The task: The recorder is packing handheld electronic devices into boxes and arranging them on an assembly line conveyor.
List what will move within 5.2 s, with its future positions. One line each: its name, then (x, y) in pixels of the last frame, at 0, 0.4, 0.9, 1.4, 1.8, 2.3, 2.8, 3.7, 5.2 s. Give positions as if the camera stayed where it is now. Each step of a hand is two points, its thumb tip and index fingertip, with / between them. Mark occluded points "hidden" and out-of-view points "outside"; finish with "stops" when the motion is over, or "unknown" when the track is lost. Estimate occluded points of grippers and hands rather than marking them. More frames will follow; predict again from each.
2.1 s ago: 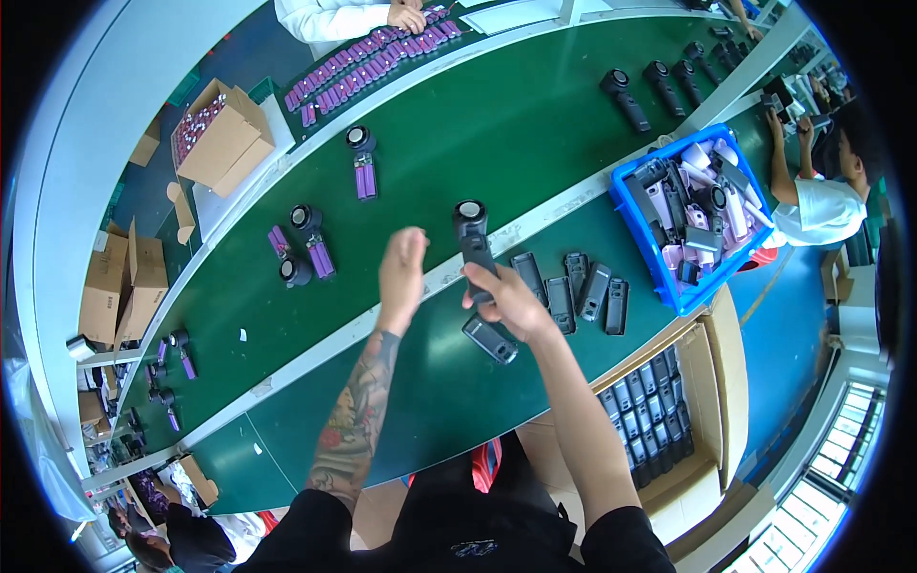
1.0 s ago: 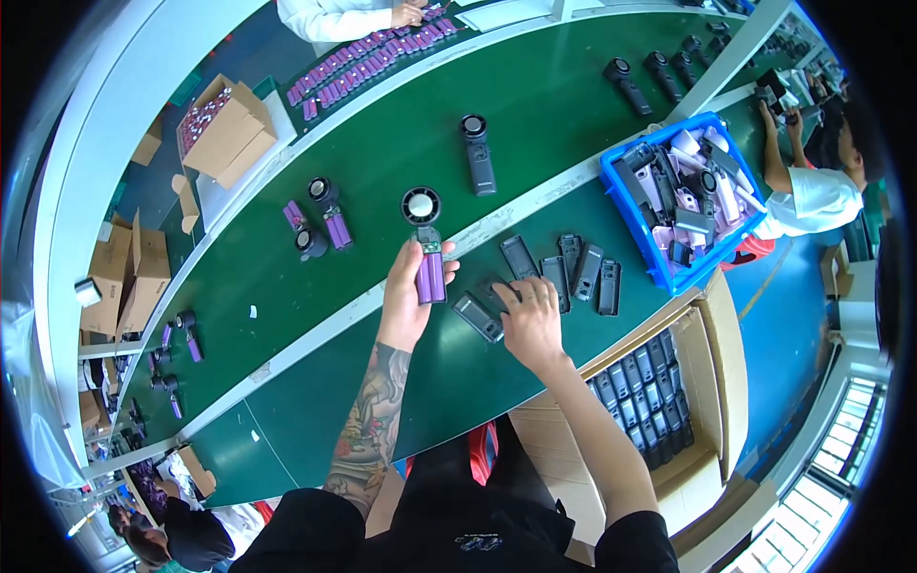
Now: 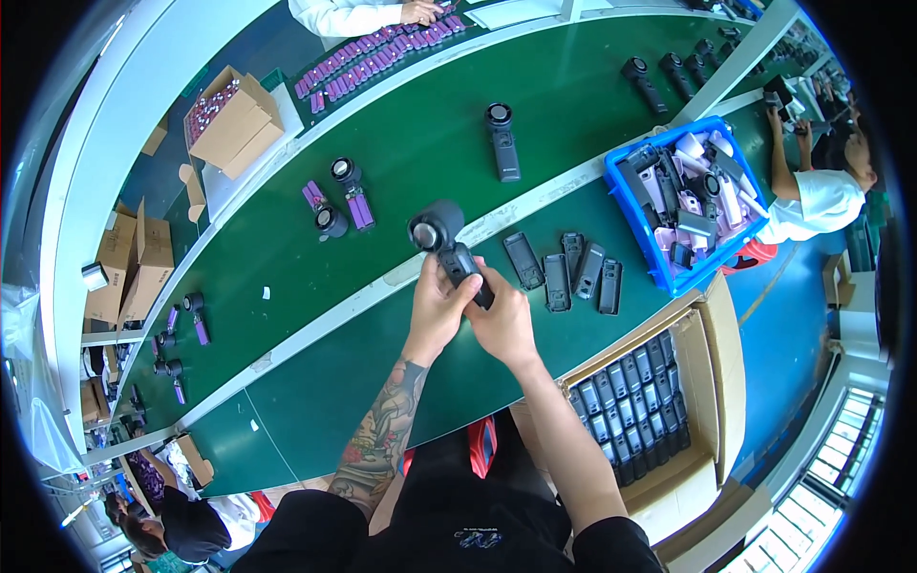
black handheld fan: (451, 254) (457, 230) (518, 137) stops
black handheld fan: (352, 192) (352, 192) (368, 169) (448, 216) (495, 246) (510, 244) (490, 221) (472, 231) (435, 159)
black handheld fan: (324, 209) (324, 209) (324, 209) (324, 209) (324, 209) (324, 209) (324, 209) (388, 184) (396, 340)
black plastic fan cover: (466, 275) (471, 255) hidden hidden hidden hidden hidden hidden hidden
black plastic fan cover: (523, 259) (523, 259) (516, 254) (501, 258) (483, 271) (490, 271) (489, 254) (475, 264) hidden
black plastic fan cover: (481, 316) (481, 316) (481, 316) (481, 316) (481, 316) (481, 316) (481, 316) (481, 316) (462, 323)
left hand: (471, 275)/(464, 250) (409, 242)/(398, 227) (390, 194)/(371, 188) (432, 235)/(442, 227) (464, 253)/(476, 241) (489, 269)/(482, 246) (402, 225)/(390, 216) (404, 226)/(394, 197) (406, 324)/(410, 297)
right hand: (465, 305)/(474, 279) (469, 271)/(460, 264) (518, 262)/(524, 233) (504, 279)/(510, 254) (478, 294)/(488, 261) (484, 300)/(491, 268) (494, 263)/(478, 263) (466, 255)/(461, 262) (473, 342)/(476, 309)

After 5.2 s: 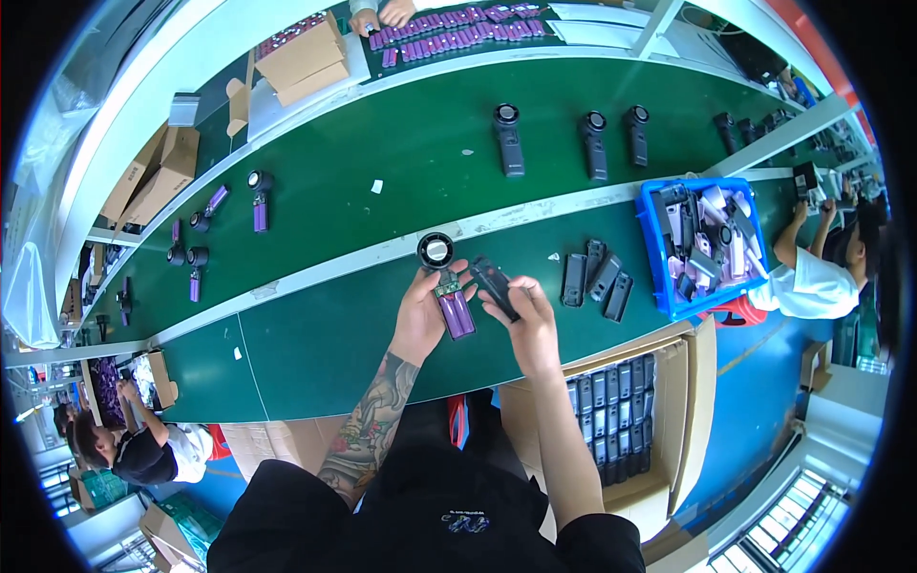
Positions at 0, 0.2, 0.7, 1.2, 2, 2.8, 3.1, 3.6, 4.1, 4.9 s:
black handheld fan: (446, 282) (462, 280) (452, 288) (415, 300) (400, 248) (577, 121) stops
black handheld fan: (261, 201) (261, 201) (261, 201) (261, 201) (261, 201) (308, 190) (406, 223) (564, 301) (618, 311) (556, 276)
black plastic fan cover: (496, 288) (480, 302) (487, 305) (460, 302) (441, 269) hidden hidden hidden hidden hidden
black plastic fan cover: (575, 279) (575, 279) (575, 279) (575, 279) (575, 279) (553, 265) (549, 288) (571, 312) (562, 317) (526, 296)
left hand: (438, 279)/(444, 256) (451, 279)/(459, 253) (495, 300)/(489, 254) (466, 301)/(461, 274) (442, 291)/(431, 252) (322, 200)/(325, 198) (384, 242)/(390, 225) (501, 277)/(512, 279) (545, 296)/(554, 283) (529, 306)/(526, 273)
right hand: (502, 307)/(510, 279) (481, 322)/(491, 290) (486, 322)/(497, 294) (459, 313)/(469, 294) (448, 269)/(437, 273) (557, 284)/(570, 260) (549, 295)/(556, 276) (561, 333)/(562, 308) (539, 341)/(560, 310) (513, 322)/(523, 292)

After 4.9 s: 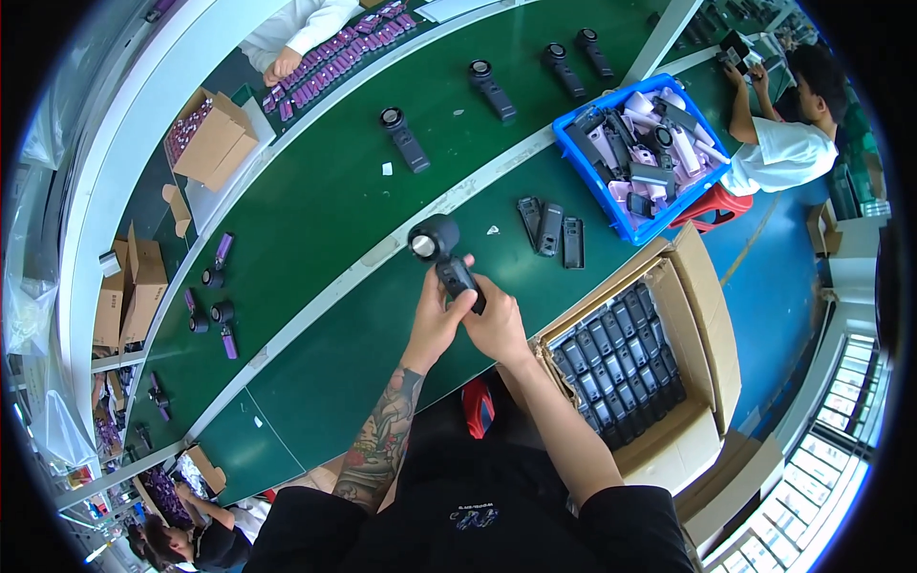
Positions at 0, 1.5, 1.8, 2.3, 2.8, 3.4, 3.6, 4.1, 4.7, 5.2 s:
black handheld fan: (447, 264) (378, 138) stops
black handheld fan: (218, 261) (237, 247) (238, 238) (345, 305) (363, 299) (317, 230) (290, 202) (317, 195) stops
black handheld fan: (225, 328) (225, 328) (225, 328) (225, 328) (225, 328) (225, 328) (225, 328) (271, 286) (379, 259) (429, 265)
black plastic fan cover: (550, 229) (553, 225) (532, 228) (428, 300) (426, 298) (375, 250) (335, 222) hidden hidden hidden
black plastic fan cover: (573, 242) (573, 242) (573, 242) (573, 242) (573, 242) (573, 242) (582, 243) (602, 274) (420, 293) (433, 294)
left hand: (470, 291)/(459, 261) (243, 265)/(224, 256) (232, 247)/(236, 238) (352, 261)/(389, 242) (417, 281)/(414, 245) (381, 241)/(371, 232) (344, 213)/(332, 213) (273, 291)/(252, 293) (354, 270)/(371, 250) (430, 285)/(432, 256)
right hand: (466, 311)/(467, 279) (554, 239)/(573, 223) (542, 234)/(548, 226) (441, 310)/(439, 284) (434, 321)/(436, 293) (446, 260)/(455, 235) (574, 250)/(598, 233) (602, 268)/(596, 263) (431, 310)/(427, 277) (447, 313)/(449, 282)

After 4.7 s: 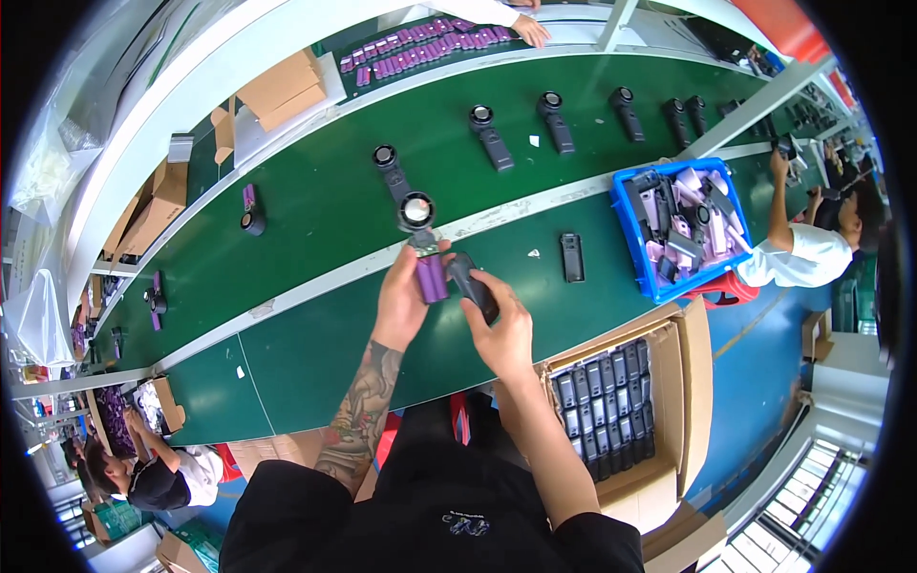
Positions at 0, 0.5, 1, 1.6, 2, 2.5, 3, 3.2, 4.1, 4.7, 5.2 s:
black handheld fan: (424, 246) (502, 286) (522, 306) (510, 296) (503, 283) (502, 283) (457, 266) (453, 258) (363, 178) (400, 190) (400, 190)
black handheld fan: (251, 211) (251, 211) (251, 211) (251, 211) (251, 211) (251, 211) (251, 211) (251, 211) (251, 211) (302, 190) (490, 476)
black plastic fan cover: (473, 288) (493, 295) (506, 314) (496, 310) (493, 296) (493, 296) (465, 286) (464, 283) (382, 207) hidden hidden
black plastic fan cover: (572, 258) (572, 258) (572, 258) (572, 258) (572, 258) (572, 258) (572, 258) (572, 258) (567, 254) (523, 287) (491, 366)
left hand: (409, 248)/(428, 234) (486, 284)/(489, 258) (506, 317)/(501, 271) (501, 318)/(496, 272) (482, 295)/(483, 263) (487, 293)/(486, 262) (477, 295)/(468, 258) (472, 298)/(462, 257) (380, 212)/(370, 199) (308, 214)/(292, 203) (363, 278)/(417, 276)
right hand: (474, 307)/(479, 275) (491, 314)/(503, 286) (512, 296)/(499, 284) (504, 299)/(499, 285) (492, 318)/(506, 282) (484, 309)/(509, 273) (460, 307)/(466, 288) (460, 289)/(450, 284) (558, 276)/(573, 249) (519, 300)/(522, 281) (482, 380)/(496, 347)

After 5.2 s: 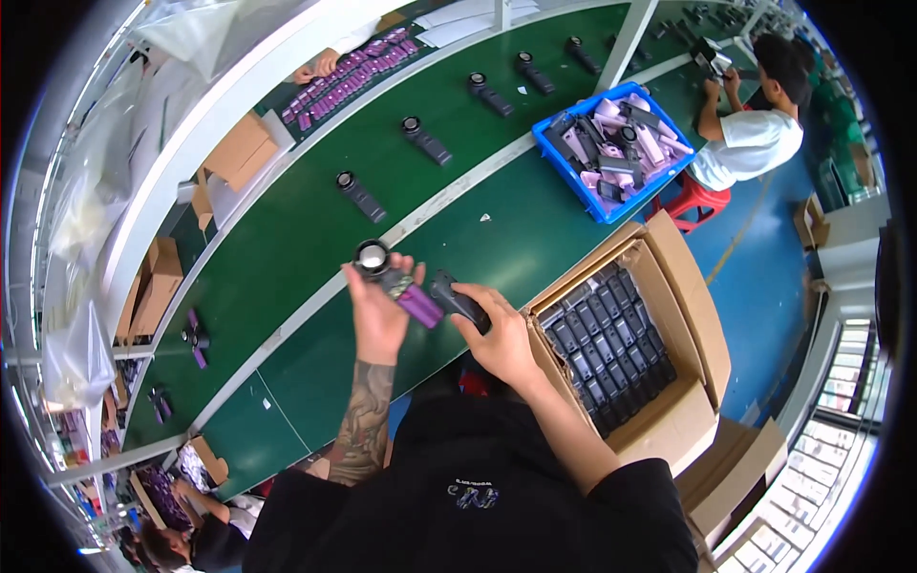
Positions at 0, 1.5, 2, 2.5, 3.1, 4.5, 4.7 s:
black handheld fan: (394, 282) (336, 299) (282, 235) (327, 208) stops
black plastic fan cover: (460, 302) (366, 298) hidden hidden hidden hidden hidden
left hand: (343, 265)/(385, 252) (377, 280)/(366, 272) (294, 239)/(279, 242) (428, 240)/(431, 229) (551, 323)/(554, 297) (552, 316)/(555, 306) (550, 314)/(553, 305)
right hand: (460, 319)/(462, 288) (408, 310)/(395, 285) (585, 401)/(583, 398) (617, 425)/(618, 423) (633, 338)/(638, 327) (582, 297)/(581, 291) (580, 295)/(578, 290)

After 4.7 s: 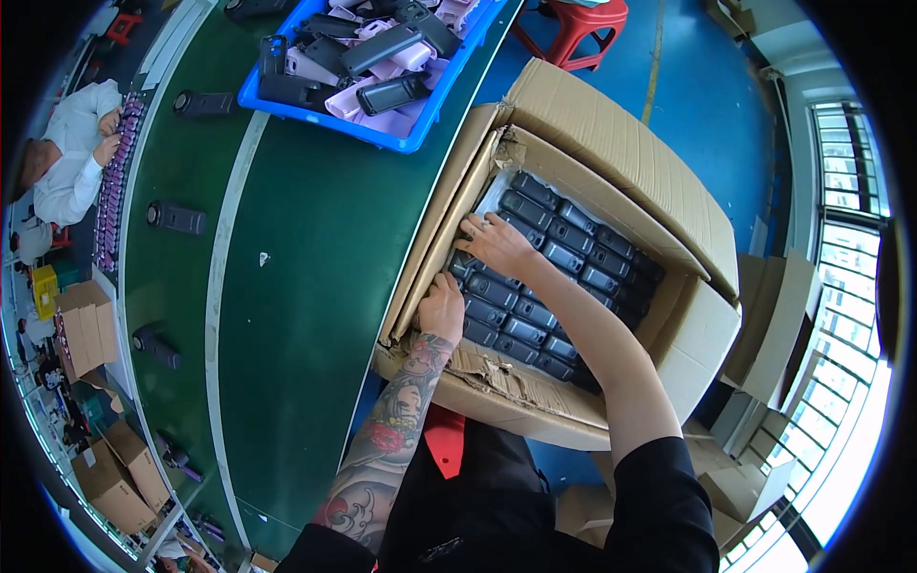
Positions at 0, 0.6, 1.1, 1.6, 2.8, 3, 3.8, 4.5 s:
black handheld fan: (174, 453) (174, 453) (174, 453) (174, 453) (173, 418) (177, 404) (192, 464) (190, 508)
black plastic fan cover: hidden hidden hidden (333, 340) (309, 350) (309, 350) hidden hidden
black plastic fan cover: hidden hidden hidden (410, 276) (271, 326) stops
black plastic fan cover: hidden hidden hidden (440, 252) (337, 282) (342, 281) (224, 457) (237, 465)
left hand: (448, 291)/(444, 277) (446, 286)/(443, 278) (453, 295)/(448, 278) (344, 327)/(315, 315) (182, 418)/(179, 429) (181, 407)/(181, 414) (174, 457)/(177, 427) (208, 470)/(176, 442)
right hand: (472, 246)/(466, 239) (483, 254)/(478, 249) (497, 264)/(487, 257) (445, 270)/(425, 258) (363, 301)/(335, 281) (361, 301)/(342, 269) (259, 471)/(217, 458) (248, 470)/(224, 429)

